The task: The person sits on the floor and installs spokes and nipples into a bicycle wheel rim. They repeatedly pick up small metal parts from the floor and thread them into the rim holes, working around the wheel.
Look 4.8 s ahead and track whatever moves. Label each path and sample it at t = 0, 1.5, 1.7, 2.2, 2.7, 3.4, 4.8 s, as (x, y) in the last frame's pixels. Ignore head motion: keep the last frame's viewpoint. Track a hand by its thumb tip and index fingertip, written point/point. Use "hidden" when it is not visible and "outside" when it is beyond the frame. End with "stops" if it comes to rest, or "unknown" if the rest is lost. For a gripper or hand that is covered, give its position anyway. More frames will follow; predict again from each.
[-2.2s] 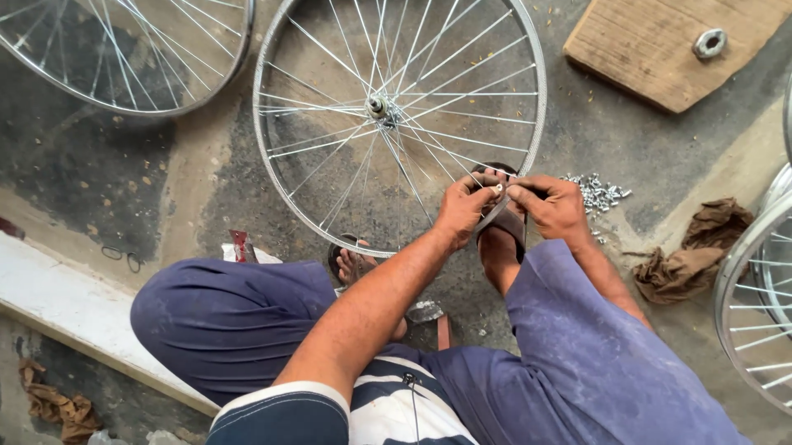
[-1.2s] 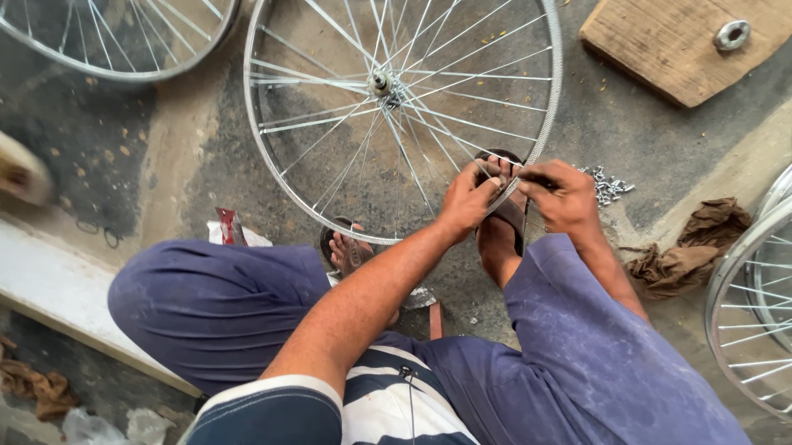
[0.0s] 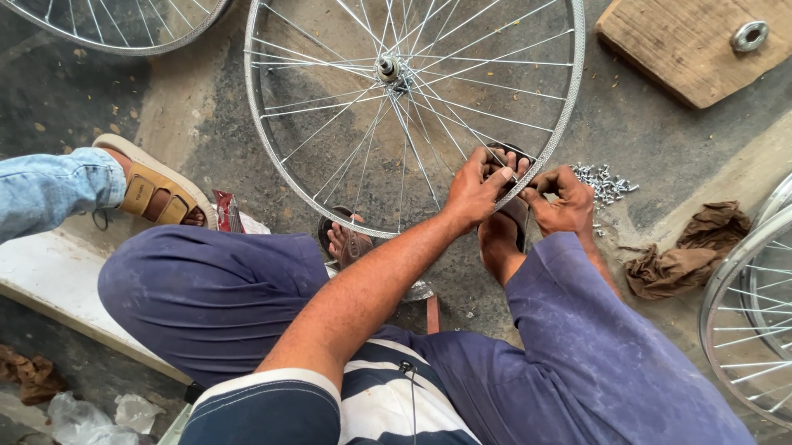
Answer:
left hand: (507, 170)/(500, 159) (510, 180)/(518, 163) (508, 180)/(517, 163) (507, 181)/(520, 160) (508, 182)/(520, 164) (505, 179)/(517, 164) (415, 107)/(377, 102)
right hand: (523, 190)/(538, 190) (516, 189)/(522, 179) (514, 190)/(521, 178) (514, 190)/(522, 179) (513, 191)/(520, 179) (511, 190)/(519, 179) (507, 194)/(520, 177)

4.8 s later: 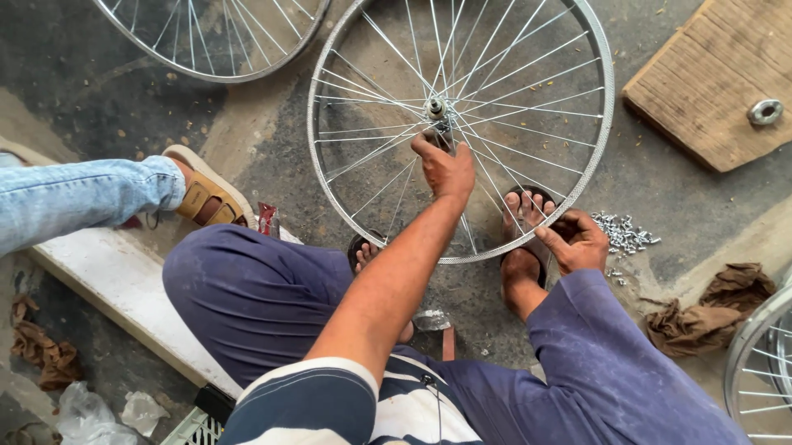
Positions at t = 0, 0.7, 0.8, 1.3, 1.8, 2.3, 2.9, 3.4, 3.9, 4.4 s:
silver spoked bicycle wheel: (458, 114) (464, 111) (464, 112) (466, 112) (464, 117) (463, 110) (474, 111) (492, 108) (507, 112) (504, 112)
left hand: (461, 140)/(427, 132) (420, 186)/(414, 171) (417, 184)/(410, 177) (416, 179)/(405, 181) (500, 229)/(486, 214) (517, 219)/(508, 211) stops
right hand: (540, 231)/(554, 216) (543, 223)/(561, 207) (543, 224)/(561, 208) (543, 224)/(562, 208) (540, 228)/(555, 213) (642, 251)/(655, 241) (588, 264)/(587, 259) (621, 312)/(621, 314) (587, 300)/(591, 299) (562, 309)/(565, 310)

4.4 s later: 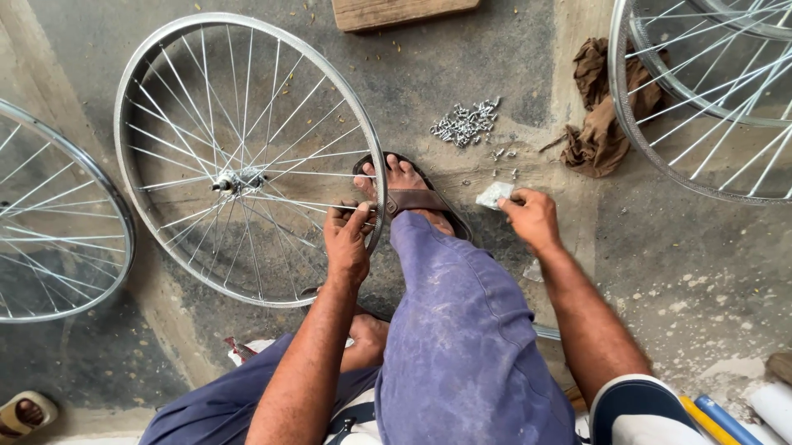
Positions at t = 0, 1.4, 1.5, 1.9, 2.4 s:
right hand: (501, 202)/(508, 199) (496, 191)/(500, 187) (498, 186)/(501, 182) (515, 177)/(517, 173) (509, 160)/(506, 160)

